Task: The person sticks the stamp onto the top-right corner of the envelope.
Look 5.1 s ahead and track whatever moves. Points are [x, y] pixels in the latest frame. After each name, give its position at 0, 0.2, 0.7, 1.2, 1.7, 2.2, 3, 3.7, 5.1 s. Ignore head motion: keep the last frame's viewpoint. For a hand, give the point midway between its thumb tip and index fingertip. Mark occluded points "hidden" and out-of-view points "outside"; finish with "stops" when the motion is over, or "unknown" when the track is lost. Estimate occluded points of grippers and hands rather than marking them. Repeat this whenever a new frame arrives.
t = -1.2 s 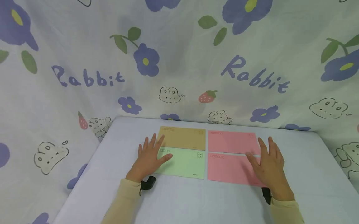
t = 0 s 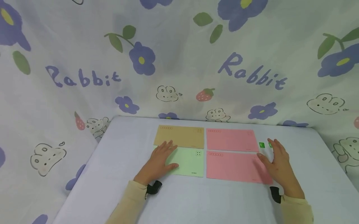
right hand: [260, 147] [262, 149] [271, 154] [278, 162] [277, 164] [277, 164] [278, 165] [279, 166] [281, 166]

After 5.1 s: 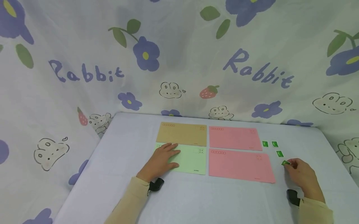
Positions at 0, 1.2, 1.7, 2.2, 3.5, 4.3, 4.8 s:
green postage stamp: [286, 163] [284, 160] [281, 157] [278, 155] [266, 154] [255, 155] [251, 156]
right hand: [285, 166] [285, 162] [281, 160] [277, 158] [265, 156] [255, 157] [249, 156]

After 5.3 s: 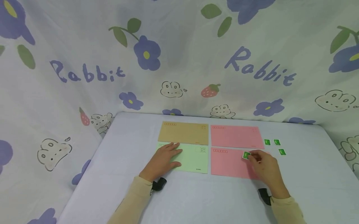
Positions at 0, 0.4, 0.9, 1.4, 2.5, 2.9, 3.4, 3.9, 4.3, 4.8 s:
green postage stamp: [247, 156] [243, 156] [239, 156] [232, 156] [222, 154] [217, 153] [214, 151] [209, 150] [207, 149] [205, 147]
right hand: [245, 156] [241, 156] [237, 156] [230, 156] [218, 154] [214, 153] [210, 151] [206, 150] [203, 149] [202, 147]

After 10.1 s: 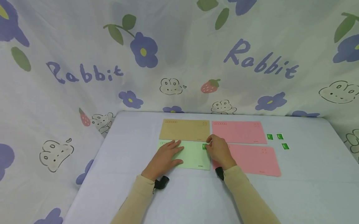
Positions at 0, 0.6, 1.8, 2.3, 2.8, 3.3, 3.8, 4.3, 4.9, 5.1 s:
right hand: [201, 144] [199, 146] [207, 146] [212, 147] [218, 147] [227, 145] [236, 142] [244, 139] [254, 136] [257, 135]

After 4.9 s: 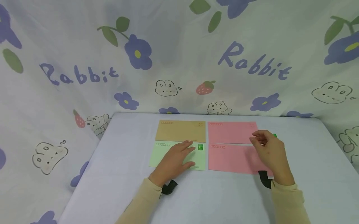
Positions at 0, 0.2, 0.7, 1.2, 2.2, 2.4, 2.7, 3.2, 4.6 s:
left hand: [189, 157] [194, 158] [205, 158] [213, 159] [215, 162] stops
right hand: [248, 136] [251, 136] [259, 136] [269, 136] [280, 139] [281, 139] [281, 140] [277, 141] [275, 146]

